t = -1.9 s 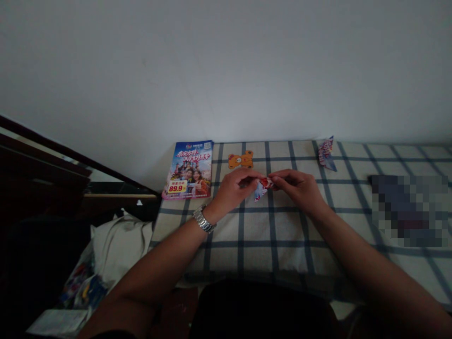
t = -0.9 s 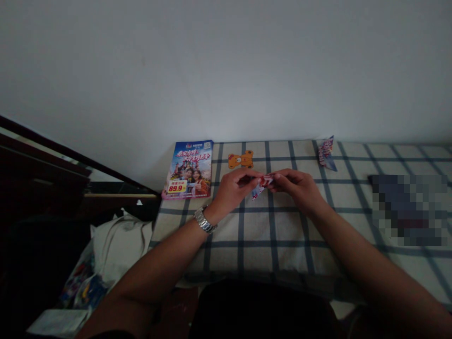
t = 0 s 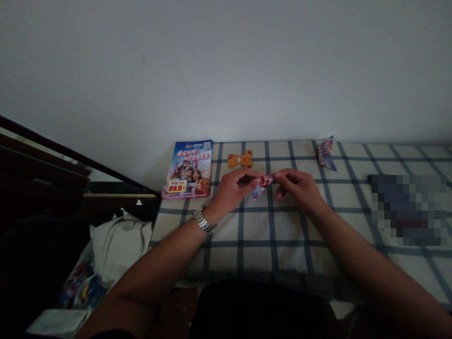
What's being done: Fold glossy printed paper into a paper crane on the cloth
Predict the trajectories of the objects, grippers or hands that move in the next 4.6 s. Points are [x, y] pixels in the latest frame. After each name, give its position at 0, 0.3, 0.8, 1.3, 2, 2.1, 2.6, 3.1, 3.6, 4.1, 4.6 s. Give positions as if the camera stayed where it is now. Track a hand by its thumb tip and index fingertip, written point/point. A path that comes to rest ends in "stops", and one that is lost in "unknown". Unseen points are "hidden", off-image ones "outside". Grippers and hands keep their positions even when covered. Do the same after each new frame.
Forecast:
right hand: [275, 176]/[271, 180] [270, 180]/[267, 181] [272, 180]/[269, 187] [269, 182]/[270, 190] [271, 179]/[270, 188] [271, 180]/[271, 189] [271, 181]/[269, 186] [269, 182]/[273, 191] [269, 182]/[270, 188] [267, 185]/[268, 192] [267, 185]/[270, 194]

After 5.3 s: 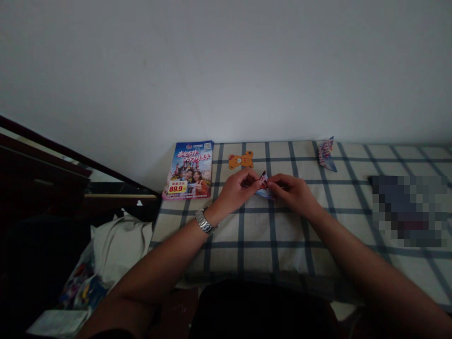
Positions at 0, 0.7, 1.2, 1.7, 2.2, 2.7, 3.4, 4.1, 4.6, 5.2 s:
right hand: [268, 185]/[265, 187] [267, 190]/[265, 195] [269, 187]/[266, 191] [267, 189]/[265, 194] [267, 191]/[266, 196] [269, 189]/[267, 192] stops

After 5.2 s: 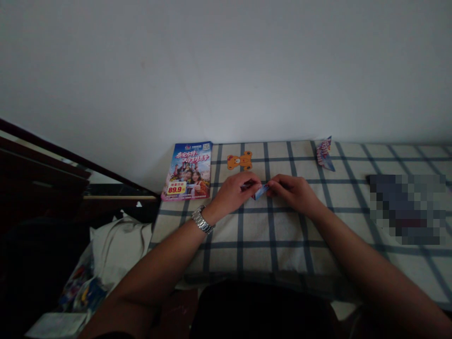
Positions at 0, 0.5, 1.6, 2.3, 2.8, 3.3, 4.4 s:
left hand: [261, 186]/[260, 189] [261, 186]/[260, 187] [266, 192]/[265, 184] [264, 186]/[261, 176] stops
right hand: [269, 184]/[269, 193] [268, 186]/[267, 188] [270, 187]/[267, 181] [267, 187]/[264, 180] [263, 192]/[263, 179] [264, 191]/[263, 179] [266, 188]/[264, 178]

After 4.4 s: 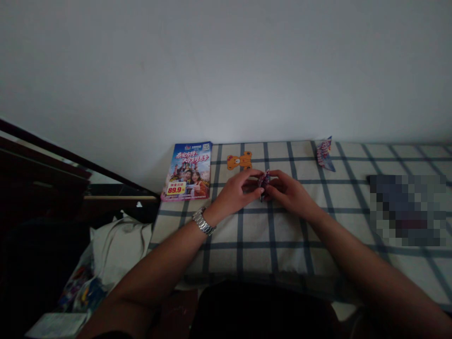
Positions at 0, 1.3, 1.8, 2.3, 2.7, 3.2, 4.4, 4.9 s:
left hand: [263, 191]/[263, 176] [257, 181]/[265, 177] [255, 183]/[265, 178] [259, 181]/[260, 173] stops
right hand: [266, 188]/[264, 178] [271, 181]/[267, 174] [269, 184]/[268, 174] [266, 191]/[265, 179] stops

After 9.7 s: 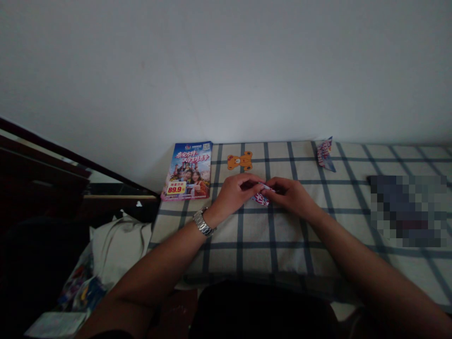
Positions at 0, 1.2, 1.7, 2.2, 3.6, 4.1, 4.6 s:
folded glossy printed paper: [263, 194] [264, 191] [264, 194] [264, 196] [264, 186] stops
left hand: [264, 187]/[264, 184] [264, 188]/[264, 188] [265, 187]/[262, 190] [264, 188]/[261, 192] [263, 185]/[261, 182] [263, 184]/[260, 187] [262, 184]/[257, 187]
right hand: [263, 192]/[263, 192] [268, 182]/[269, 186] [266, 185]/[269, 190] [267, 186]/[268, 191] [267, 183]/[268, 187] [268, 182]/[271, 186] [266, 183]/[268, 190]

